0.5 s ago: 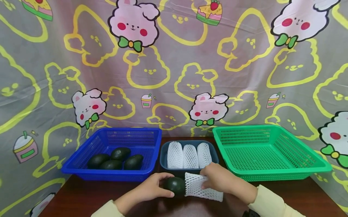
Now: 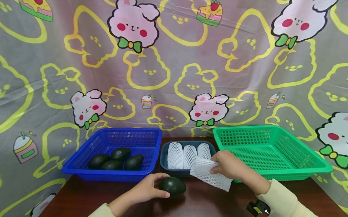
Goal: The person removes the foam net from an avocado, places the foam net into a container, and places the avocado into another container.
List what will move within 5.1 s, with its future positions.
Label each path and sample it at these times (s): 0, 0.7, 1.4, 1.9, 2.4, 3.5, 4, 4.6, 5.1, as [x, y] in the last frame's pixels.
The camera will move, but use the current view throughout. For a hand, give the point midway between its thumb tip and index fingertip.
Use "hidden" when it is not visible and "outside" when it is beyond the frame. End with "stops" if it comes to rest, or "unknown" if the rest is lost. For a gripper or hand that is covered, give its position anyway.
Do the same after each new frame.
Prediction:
dark green avocado: [173, 186] [172, 188] [171, 188] [171, 188] [171, 188] [161, 176] [147, 161] [137, 146] [138, 143]
white foam net sleeve: [210, 174] [198, 146] [191, 151] stops
left hand: [170, 187] [169, 189] [168, 188] [169, 189] [168, 188] [158, 176] [143, 162] [134, 147] [136, 143]
right hand: [209, 173] [200, 147] [193, 152] [194, 151] [196, 147] [179, 147] [162, 157] [153, 165] [151, 165]

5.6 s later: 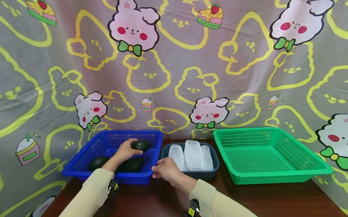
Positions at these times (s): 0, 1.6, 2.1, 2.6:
dark green avocado: [140, 146] [140, 153] stops

